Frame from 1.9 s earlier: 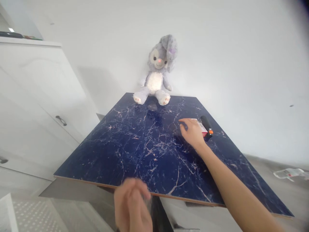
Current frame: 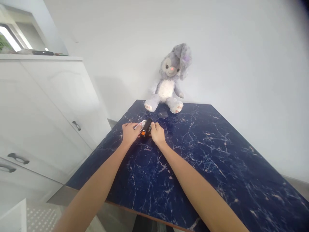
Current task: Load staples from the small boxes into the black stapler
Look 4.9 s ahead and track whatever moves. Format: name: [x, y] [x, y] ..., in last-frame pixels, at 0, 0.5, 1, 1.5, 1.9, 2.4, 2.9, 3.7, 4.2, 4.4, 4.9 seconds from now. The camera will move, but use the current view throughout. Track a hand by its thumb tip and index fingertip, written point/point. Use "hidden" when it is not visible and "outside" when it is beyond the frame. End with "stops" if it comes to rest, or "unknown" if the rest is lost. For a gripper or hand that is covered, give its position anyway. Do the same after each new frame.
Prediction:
black stapler with orange button: [146, 129] [145, 132] [147, 128] [146, 129] [146, 129] [147, 129] [147, 129] [147, 128] [151, 130] [157, 132] [156, 128]
small red and white staple box: [140, 125] [142, 122] [132, 123] [138, 123] [139, 129] [139, 127] [139, 128] [137, 126] [136, 128] [136, 128] hidden
left hand: [140, 125]/[140, 125] [141, 122]/[142, 117] [132, 123]/[131, 123] [137, 124]/[133, 117] [139, 125]/[139, 125] [140, 127]/[141, 125] [141, 129]/[139, 121] [138, 125]/[137, 123] [131, 124]/[133, 125] [138, 125]/[139, 125] [144, 131]/[148, 128]
right hand: [153, 122]/[151, 128] [150, 125]/[150, 121] [153, 126]/[152, 123] [157, 122]/[153, 122] [157, 121]/[151, 124] [150, 132]/[152, 120] [151, 130]/[152, 122] [152, 131]/[152, 120] [155, 131]/[155, 126] [163, 130]/[162, 130] [161, 130]/[161, 130]

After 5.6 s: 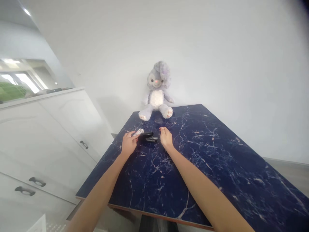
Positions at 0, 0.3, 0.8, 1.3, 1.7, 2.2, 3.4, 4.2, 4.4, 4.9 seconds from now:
small red and white staple box: hidden hidden [131, 135] [141, 138] [147, 140] stops
left hand: [134, 138]/[139, 136] [132, 136]/[133, 134] [133, 136]/[133, 134] [140, 139]/[142, 134] [142, 146]/[146, 137] [141, 141]/[143, 137] [142, 142]/[143, 139] [145, 144]/[146, 140] stops
right hand: [163, 128]/[159, 129] [161, 141]/[156, 139] [161, 138]/[158, 136] [148, 142]/[146, 138] [149, 140]/[148, 140] [151, 138]/[149, 139] [153, 136]/[155, 136] [154, 137]/[155, 136] [155, 135]/[156, 136] [153, 138]/[152, 137]

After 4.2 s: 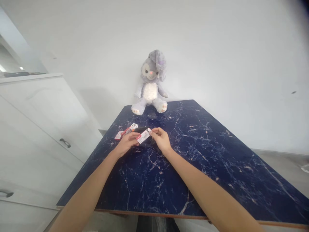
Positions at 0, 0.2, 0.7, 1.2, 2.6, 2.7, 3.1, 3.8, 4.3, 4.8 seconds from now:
black stapler with orange button: [141, 131] [141, 131] [141, 131] [141, 131] [140, 133] [142, 132] [143, 132] [143, 132] [141, 134] [145, 141]
small red and white staple box: [144, 136] [144, 136] [143, 136] [133, 128] hidden hidden hidden hidden hidden hidden
left hand: [141, 140]/[141, 136] [141, 141]/[142, 136] [141, 142]/[142, 135] [129, 131]/[128, 127] [133, 137]/[131, 128] [134, 137]/[133, 128] [134, 137]/[134, 127] [133, 138]/[134, 128] [133, 139]/[136, 131] [139, 144]/[142, 133]
right hand: [151, 132]/[152, 132] [152, 130]/[152, 132] [150, 134]/[148, 133] [156, 133]/[156, 127] [150, 139]/[152, 123] [150, 138]/[153, 122] [149, 139]/[151, 123] [149, 136]/[152, 122] [146, 140]/[150, 123] [144, 150]/[144, 131]

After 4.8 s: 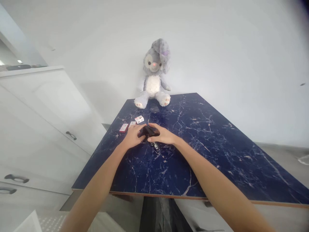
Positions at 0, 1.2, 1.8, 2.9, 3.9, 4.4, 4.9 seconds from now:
black stapler with orange button: [150, 132] [149, 133] [147, 126] [141, 124] [138, 125] stops
small red and white staple box: hidden hidden hidden [134, 136] [134, 127] [131, 127] [145, 132]
left hand: [144, 135]/[146, 125] [141, 134]/[143, 125] [143, 133]/[141, 123] [133, 140]/[139, 127] [136, 130]/[135, 123] [132, 130]/[132, 127] [149, 134]/[146, 131]
right hand: [150, 141]/[148, 124] [149, 142]/[147, 127] [156, 129]/[157, 120] [153, 133]/[152, 129] [153, 133]/[152, 130] [154, 133]/[153, 132] [155, 137]/[154, 135]

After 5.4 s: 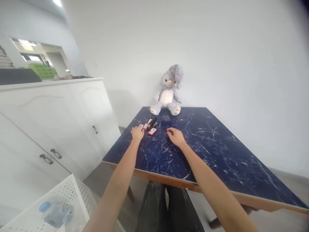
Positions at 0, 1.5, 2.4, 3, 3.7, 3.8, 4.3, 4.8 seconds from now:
small red and white staple box: [152, 131] [152, 131] [154, 131] [158, 131] [158, 134] [159, 134] [159, 131] [159, 130]
small red and white staple box: [141, 127] [145, 131] hidden hidden [151, 134] stops
left hand: [143, 129]/[141, 127] [141, 133]/[144, 130] [150, 128]/[149, 123] [149, 131]/[152, 129] [155, 135]/[156, 130] [154, 135]/[155, 129] [157, 132]/[156, 128] [158, 129]/[157, 130]
right hand: [168, 132]/[166, 131] [167, 133]/[166, 126] [154, 134]/[155, 126] [155, 134]/[162, 126] [160, 138]/[162, 135] [160, 138]/[162, 133] [160, 134]/[162, 130] [160, 134]/[162, 127]

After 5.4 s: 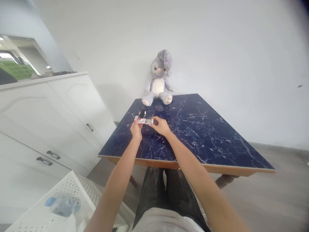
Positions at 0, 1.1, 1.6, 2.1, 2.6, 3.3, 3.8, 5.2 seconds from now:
black stapler with orange button: [142, 114] [142, 114] [142, 114] [142, 114] [142, 116] [159, 131] [159, 128] [157, 127]
small red and white staple box: [145, 121] [148, 121] [150, 123] [135, 119] hidden hidden hidden hidden
left hand: [139, 121]/[140, 120] [142, 121]/[142, 122] [149, 122]/[148, 119] [133, 119]/[131, 117] [140, 111]/[141, 110] [156, 125]/[159, 123] [156, 135]/[156, 127] [149, 130]/[149, 126]
right hand: [150, 125]/[151, 119] [159, 118]/[159, 117] [156, 121]/[156, 120] [155, 122]/[156, 121] [158, 122]/[158, 122] [172, 121]/[172, 121] [170, 124]/[167, 123] [172, 126]/[176, 125]

